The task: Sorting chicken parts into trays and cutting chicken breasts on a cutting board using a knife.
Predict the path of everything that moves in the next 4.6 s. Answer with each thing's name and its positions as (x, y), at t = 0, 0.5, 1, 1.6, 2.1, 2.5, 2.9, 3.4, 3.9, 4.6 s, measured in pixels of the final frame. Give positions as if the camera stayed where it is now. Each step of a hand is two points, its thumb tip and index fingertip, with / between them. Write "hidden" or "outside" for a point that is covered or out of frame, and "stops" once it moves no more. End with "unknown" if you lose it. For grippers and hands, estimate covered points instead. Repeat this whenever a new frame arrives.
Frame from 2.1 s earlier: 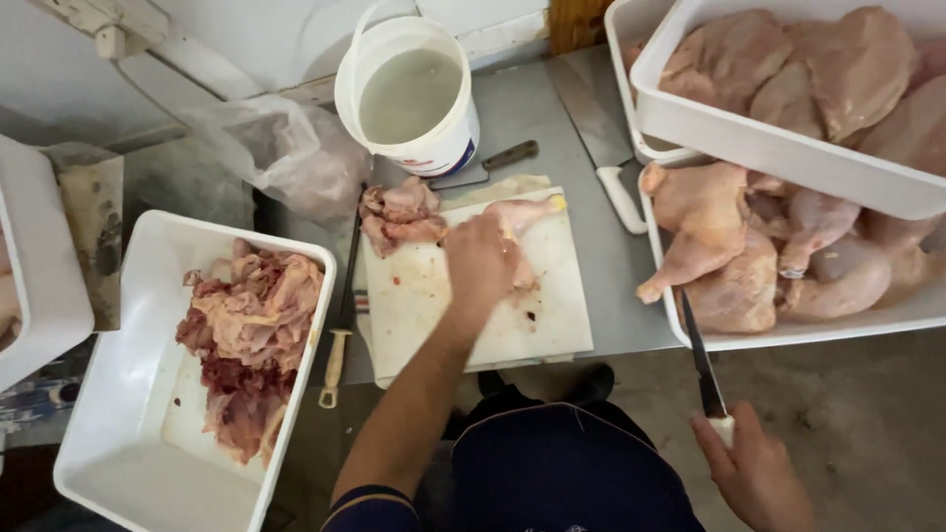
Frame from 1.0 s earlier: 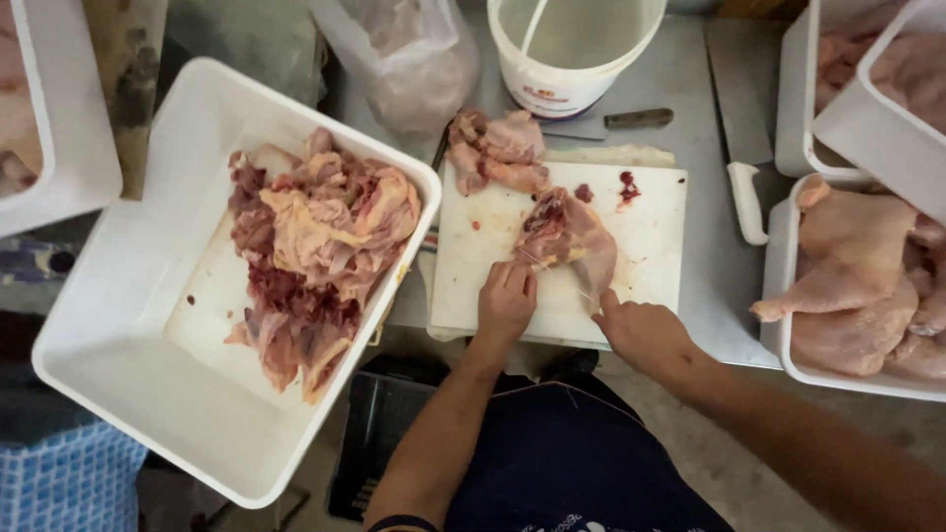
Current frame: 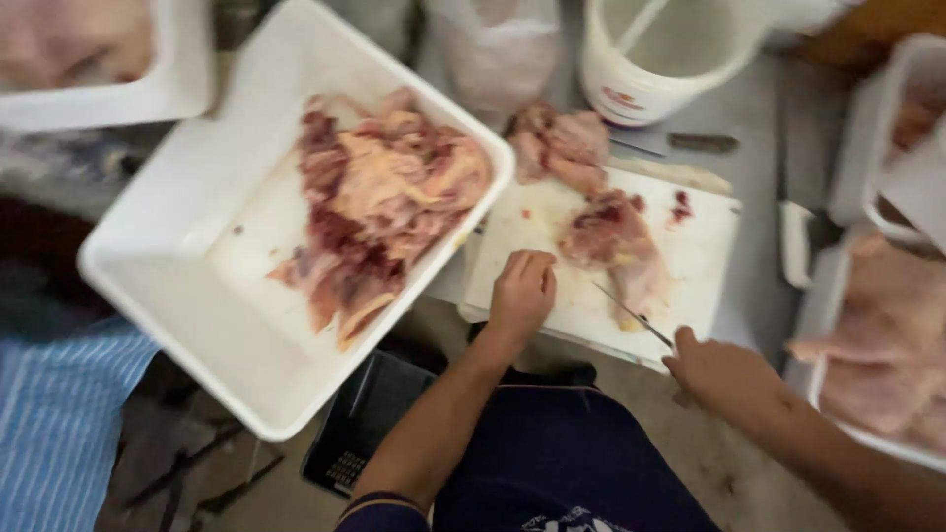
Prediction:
white-handled boning knife: (645, 324) (709, 369) (837, 521) outside outside outside outside (743, 383) (682, 375) (636, 306)
chicken leg quarter with yellow ankle: (618, 244) (618, 244) (663, 217) outside outside outside outside hidden hidden hidden
left hand: (542, 269)/(545, 263) (530, 304)/(547, 273) (702, 240)/(696, 252) outside outside outside (860, 410)/(860, 370) (562, 315)/(543, 286) (543, 252)/(527, 220) (543, 236)/(529, 209)
right hand: (674, 384)/(692, 358) (709, 422)/(730, 423) outside outside outside outside outside (745, 438)/(754, 421) (667, 417)/(671, 423) (626, 341)/(633, 359)

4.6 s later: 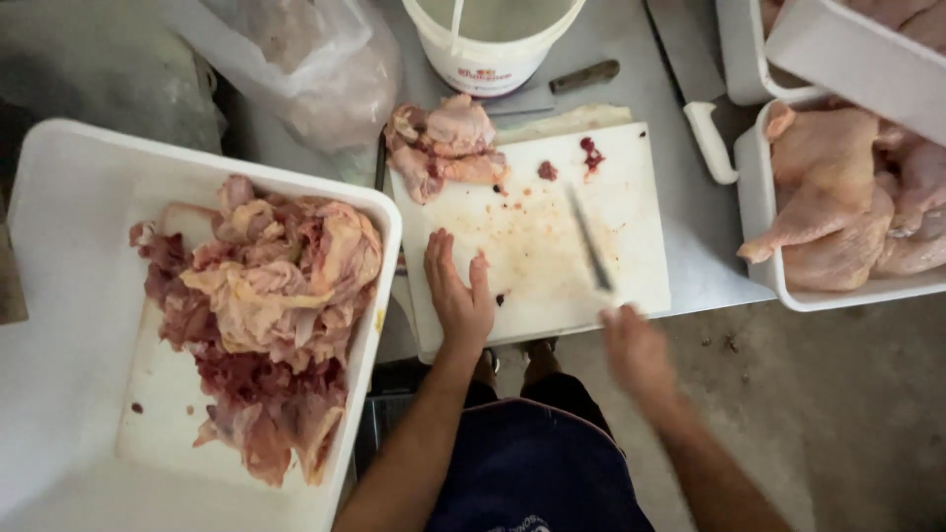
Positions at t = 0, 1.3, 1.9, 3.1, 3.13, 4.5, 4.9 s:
white-handled boning knife: (597, 269) (651, 204) (586, 277) (575, 258) (583, 244) (572, 299) (606, 297)
small dark red meat scraps: (591, 154) (591, 154) (509, 239) (520, 312) (504, 328) stops
left hand: (476, 255)/(449, 232) (478, 254)/(455, 235) (478, 254)/(455, 235) (493, 262)/(468, 236) (493, 263)/(468, 237) (482, 268)/(476, 249) (484, 269)/(489, 253)
right hand: (602, 310)/(615, 320) (663, 250)/(678, 255) (619, 304)/(632, 300) (615, 275)/(623, 266) (626, 265)/(631, 256) (591, 338)/(606, 340) (617, 342)/(627, 347)

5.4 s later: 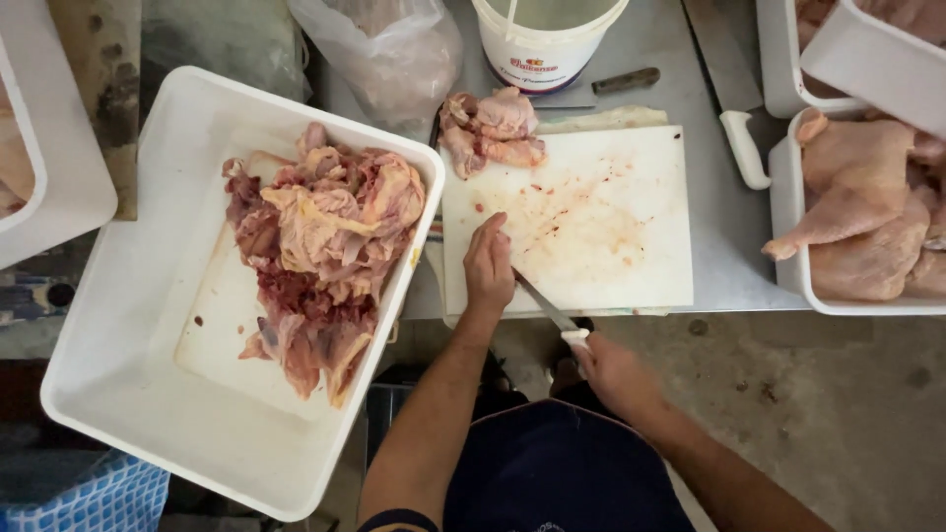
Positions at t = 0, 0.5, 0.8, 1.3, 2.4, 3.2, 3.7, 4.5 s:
white-handled boning knife: (553, 312) (587, 254) (582, 258) (564, 234) (610, 236) (572, 272) (605, 306) (456, 315)
small dark red meat scraps: (515, 255) (515, 255) (515, 255) (515, 255) (515, 255) (515, 255) (515, 255) (392, 292)
left hand: (497, 237)/(505, 218) (494, 235)/(497, 215) (482, 230)/(475, 210) (469, 231)/(462, 211) (489, 243)/(491, 227) (485, 246)/(493, 230) (476, 253)/(492, 242) (365, 300)/(372, 245)
right hand: (580, 341)/(593, 353) (615, 275)/(627, 273) (615, 271)/(627, 269) (606, 231)/(610, 222) (636, 262)/(644, 261) (611, 280)/(615, 273) (612, 348)/(619, 361) (470, 371)/(483, 376)

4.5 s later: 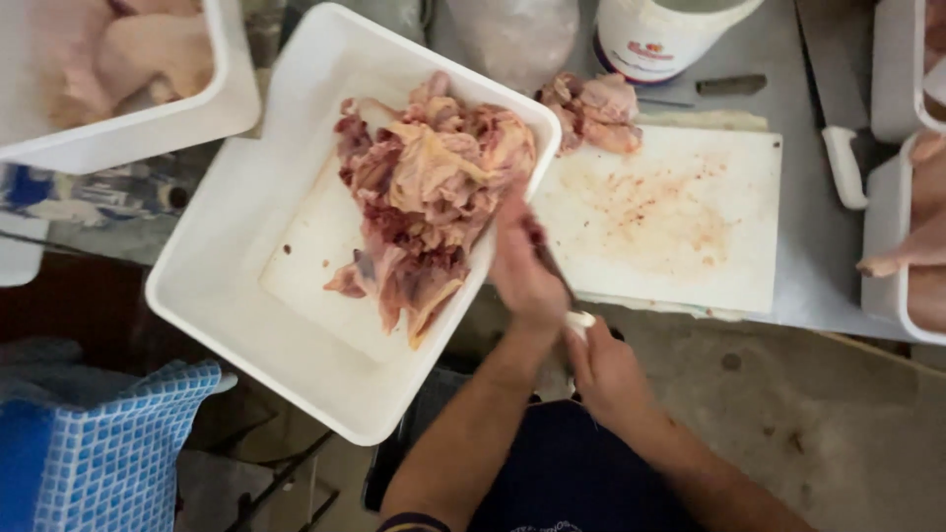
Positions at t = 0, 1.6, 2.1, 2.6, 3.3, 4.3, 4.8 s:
white-handled boning knife: (559, 281) hidden hidden (636, 245) (630, 243) (783, 283) (743, 254)
pale pink chicken leg quarter: (77, 52) outside outside outside (692, 77) (755, 206) (739, 210)
small strip of chicken fat: hidden hidden hidden hidden hidden (709, 194) (690, 200)
left hand: (510, 236)/(518, 188) outside outside outside (657, 123)/(636, 54) (701, 211)/(711, 201) (688, 214)/(684, 215)

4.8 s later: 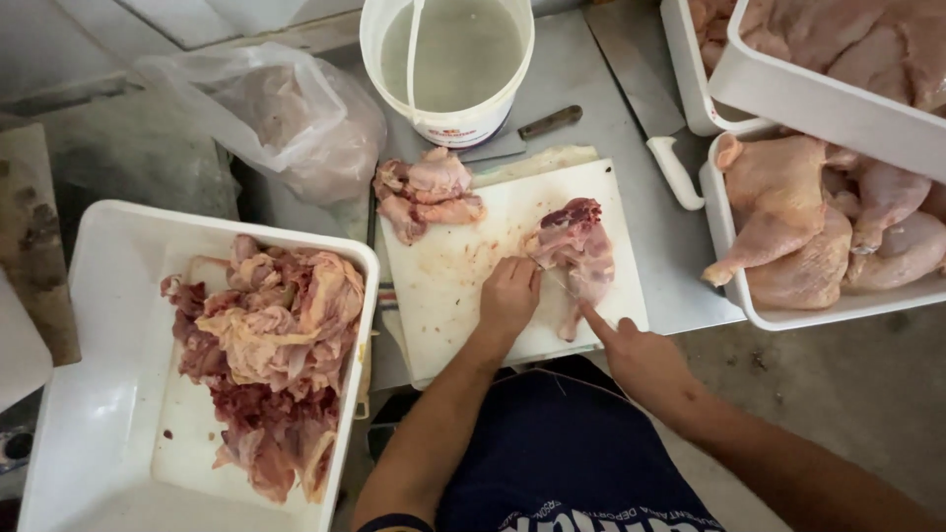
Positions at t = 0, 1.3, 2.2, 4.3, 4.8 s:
white-handled boning knife: (585, 307) (592, 322) (525, 292) hidden hidden
small strip of chicken fat: (535, 254) (384, 299) hidden hidden hidden
left hand: (537, 268)/(534, 270) (371, 311)/(379, 299) outside outside outside
right hand: (614, 345)/(583, 298) (621, 378)/(603, 322) (563, 310)/(550, 267) unknown

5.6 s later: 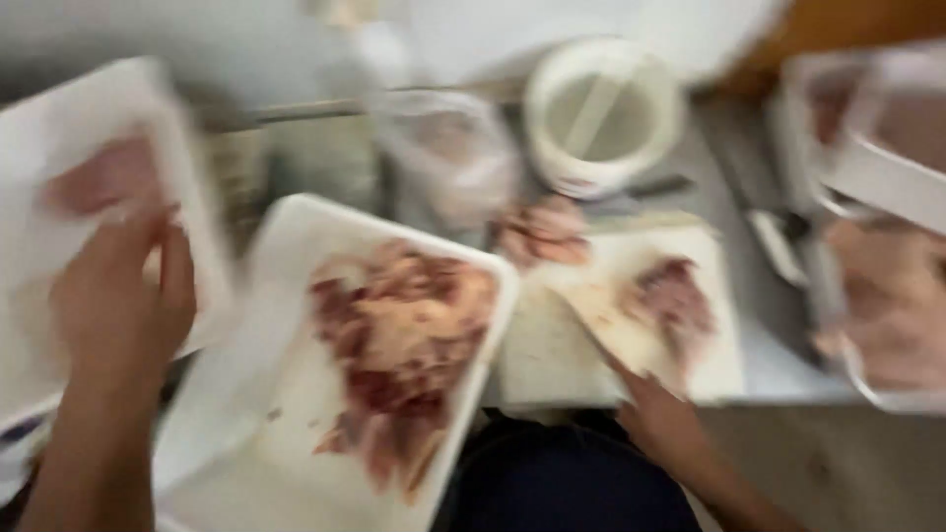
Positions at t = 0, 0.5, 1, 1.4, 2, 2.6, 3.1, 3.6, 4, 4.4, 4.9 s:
white-handled boning knife: (603, 352) (573, 337) stops
pale pink chicken leg quarter: (673, 307) (676, 301) (931, 348) outside outside outside outside outside outside hidden hidden
white tray of chicken breasts: (894, 133) (894, 133) (894, 133) (894, 133) (894, 133) (894, 133) (894, 133) outside outside outside outside
left hand: (175, 234)/(174, 223) (547, 368)/(548, 350) (733, 373)/(728, 360) (825, 389)/(816, 375) (773, 371)/(762, 356) (754, 320)/(728, 306) (841, 283)/(805, 261) (856, 136)/(811, 131) (860, 177)/(852, 177) (780, 363)/(765, 350) (784, 334)/(777, 342)
right hand: (626, 405)/(615, 355) (697, 390)/(668, 363) outside outside outside outside outside outside outside outside outside

